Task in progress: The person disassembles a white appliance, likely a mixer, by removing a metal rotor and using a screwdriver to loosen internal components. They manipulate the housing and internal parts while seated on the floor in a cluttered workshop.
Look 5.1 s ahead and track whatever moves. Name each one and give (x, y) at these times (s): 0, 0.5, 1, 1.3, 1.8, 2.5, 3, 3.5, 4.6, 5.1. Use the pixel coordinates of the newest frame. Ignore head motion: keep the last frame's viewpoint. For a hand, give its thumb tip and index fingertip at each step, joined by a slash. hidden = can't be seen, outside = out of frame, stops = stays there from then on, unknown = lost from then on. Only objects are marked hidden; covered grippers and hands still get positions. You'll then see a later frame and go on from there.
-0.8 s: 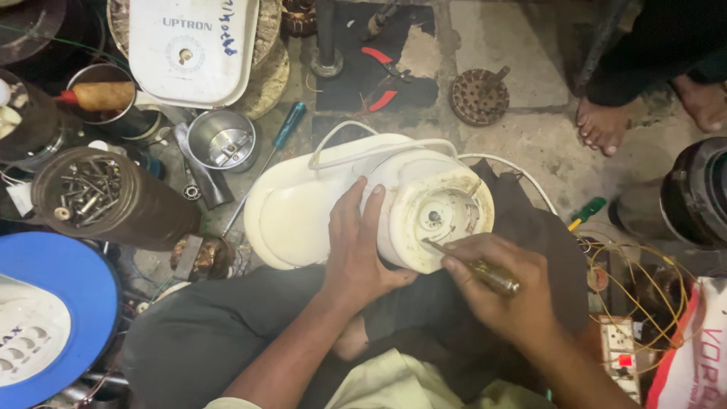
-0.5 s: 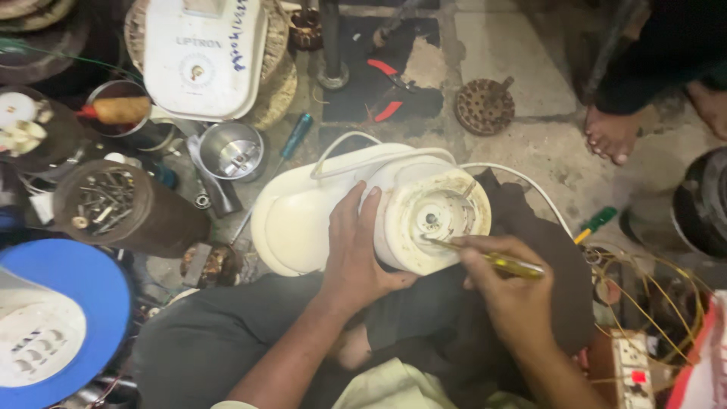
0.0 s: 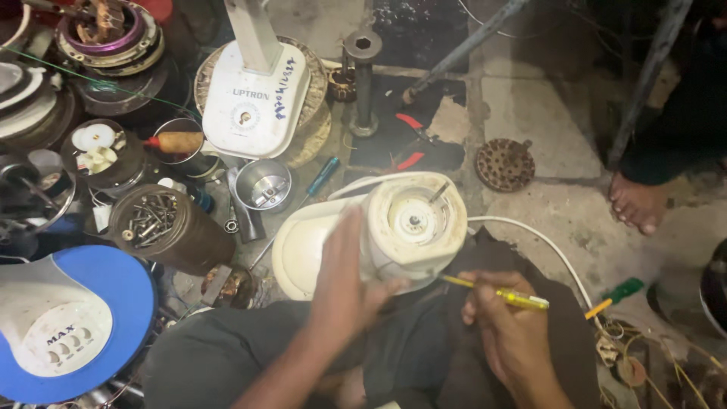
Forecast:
white mixer base: (373, 236) (374, 243) (374, 243) (374, 243) (371, 235) (379, 243) (382, 242) (385, 237) (397, 221) (397, 221)
yellow-handled screwdriver: (500, 293) (479, 306) (536, 300) (619, 293) (421, 227) (514, 311) (556, 325) (541, 260) outside outside
dark brown cloth: (511, 312) (511, 312) (511, 312) (484, 305) (390, 270) (422, 350) (480, 341) (483, 298) (435, 320) (435, 320)
left hand: (406, 288)/(366, 219) (398, 300)/(402, 288) (414, 298)/(415, 268) (455, 347)/(443, 323) (403, 278)/(358, 183) (390, 297)/(362, 208) (401, 288)/(366, 212) (431, 272)/(406, 228) unknown
right hand: (485, 291)/(484, 281) (471, 311)/(474, 301) (512, 300)/(521, 287) (567, 280)/(571, 281) (418, 275)/(401, 195) (508, 359)/(491, 339) (530, 333)/(526, 310) (524, 256)/(520, 259) outside outside

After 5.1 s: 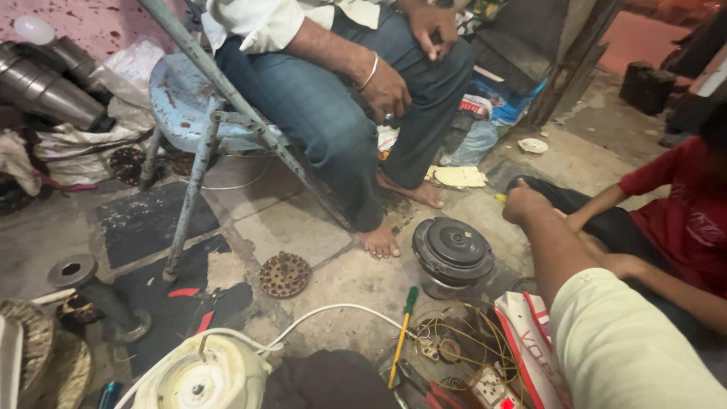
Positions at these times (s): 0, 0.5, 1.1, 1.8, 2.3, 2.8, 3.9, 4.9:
white mixer base: (195, 386) (195, 386) outside outside outside outside outside outside
yellow-handled screwdriver: (502, 198) (438, 196) (278, 336) (264, 283) (237, 283) (221, 284) (228, 289) (277, 367)
right hand: (515, 208)/(516, 199) (430, 195)/(426, 183) (257, 339)/(259, 333) (260, 281)/(269, 260) (233, 280)/(238, 251) (215, 284)/(214, 254) (223, 279)/(225, 276) (268, 367)/(261, 358)

